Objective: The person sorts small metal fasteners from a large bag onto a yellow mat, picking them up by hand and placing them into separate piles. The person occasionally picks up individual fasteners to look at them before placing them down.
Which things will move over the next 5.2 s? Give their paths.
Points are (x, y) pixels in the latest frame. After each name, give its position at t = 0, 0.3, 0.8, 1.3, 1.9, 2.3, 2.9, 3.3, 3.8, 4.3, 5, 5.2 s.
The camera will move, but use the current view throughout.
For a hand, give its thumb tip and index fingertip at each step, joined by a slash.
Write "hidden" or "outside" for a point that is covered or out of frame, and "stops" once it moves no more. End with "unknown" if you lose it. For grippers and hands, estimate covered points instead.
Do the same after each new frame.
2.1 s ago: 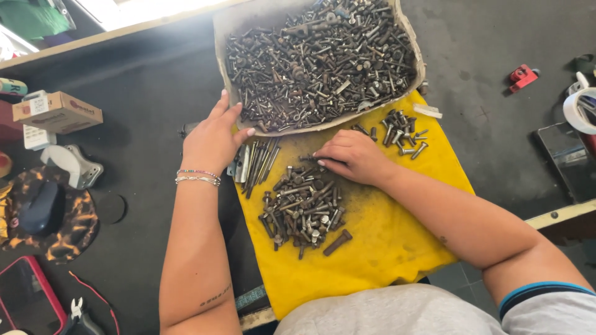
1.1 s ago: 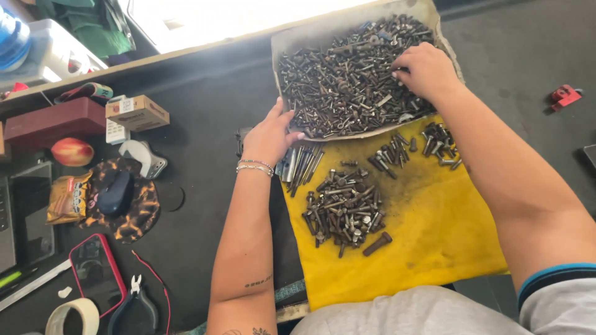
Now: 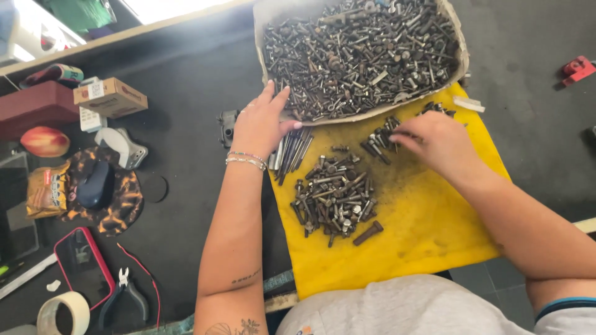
long dark hex bolt: hidden hidden hidden (413, 32) (387, 163) (387, 163) (387, 163) (387, 163) hidden hidden hidden hidden
small steel bolt: hidden hidden hidden hidden hidden hidden (400, 34) (382, 78) (357, 180) hidden hidden hidden
right hand: (396, 138)/(398, 129) (396, 149)/(399, 136) (438, 20)/(423, 23) (412, 27)/(434, 29) (400, 95)/(402, 95) (394, 39)/(399, 30) (403, 36)/(399, 33) (388, 78)/(385, 70) (362, 181)/(359, 173) (378, 163)/(382, 137) (373, 154)/(371, 126) (381, 138)/(380, 123)

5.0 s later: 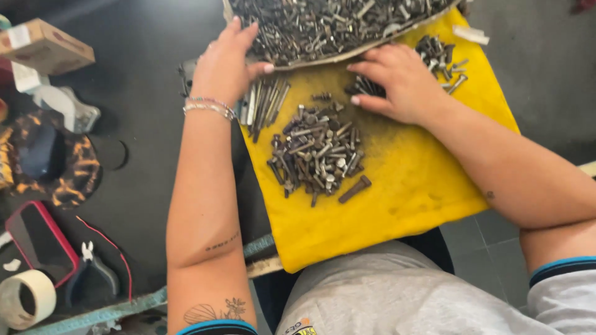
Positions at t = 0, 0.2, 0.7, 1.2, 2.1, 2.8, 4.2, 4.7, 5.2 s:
left hand: (267, 66)/(254, 23) (268, 65)/(254, 21) (270, 66)/(256, 28) (270, 66)/(256, 28) (272, 69)/(257, 35) (271, 65)/(259, 32) (280, 62)/(266, 22) (292, 22)/(281, 16) (278, 10)/(276, 17)
right hand: (354, 100)/(351, 67) (362, 78)/(362, 60) (363, 75)/(358, 66) (362, 68)/(356, 65) (357, 78)/(354, 73) (355, 91)/(351, 86) (363, 96)/(361, 90) (365, 93)/(359, 88) (361, 95)/(354, 89)

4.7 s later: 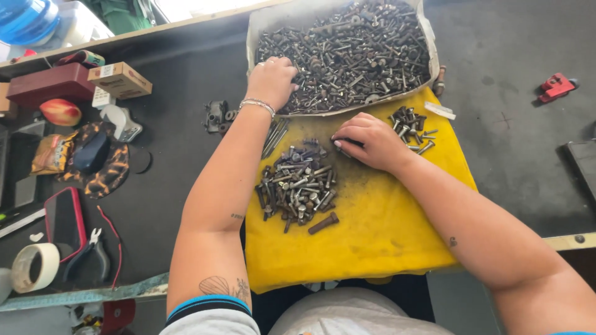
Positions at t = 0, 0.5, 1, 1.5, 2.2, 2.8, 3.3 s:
dark steel bolt: hidden hidden (299, 79) (300, 148) (286, 157) hidden hidden
left hand: (297, 85)/(290, 80) (289, 76)/(287, 81) (295, 81)/(290, 78) (298, 150)/(294, 147) (282, 161)/(284, 159) (296, 81)/(299, 84) (290, 90)/(291, 101)

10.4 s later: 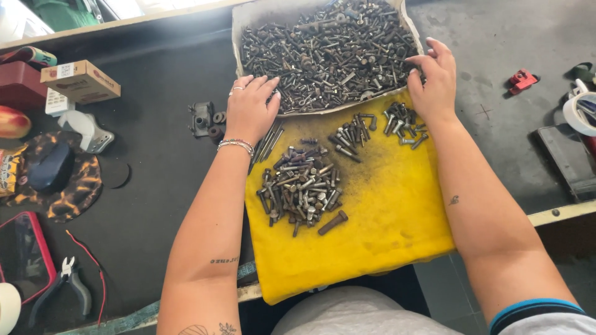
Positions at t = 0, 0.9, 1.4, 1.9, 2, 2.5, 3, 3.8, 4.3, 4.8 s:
short silver hex bolt: hidden hidden hidden hidden hidden (370, 83) (370, 73) (376, 69) (403, 117) (403, 124)
right hand: (415, 69)/(408, 62) (378, 85)/(371, 82) (374, 89)/(373, 85) (372, 89)/(371, 82) (374, 85)/(372, 81) (375, 84)/(371, 82) (374, 66)/(373, 66) (373, 57)/(382, 74) (402, 110)/(407, 109) (405, 124)/(407, 114)

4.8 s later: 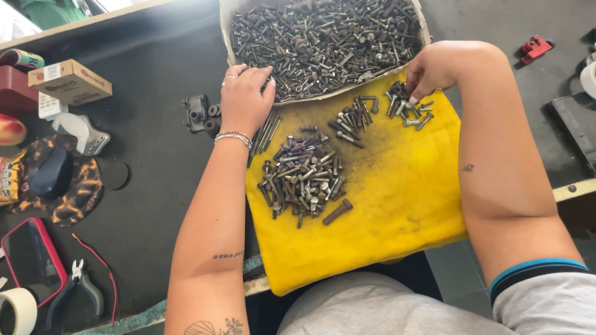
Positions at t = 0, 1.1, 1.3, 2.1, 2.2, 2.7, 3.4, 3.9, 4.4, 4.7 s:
slim silver bolt: hidden hidden hidden hidden hidden hidden hidden hidden (370, 115) (383, 120)
right hand: (412, 105)/(414, 94) (377, 114)/(390, 103) (383, 111)/(394, 103) (384, 98)/(396, 105) (371, 105)/(398, 112) (404, 118)/(400, 107) (370, 104)/(388, 101) (388, 96)/(379, 104) (380, 114)/(382, 118) (396, 115)/(383, 114)

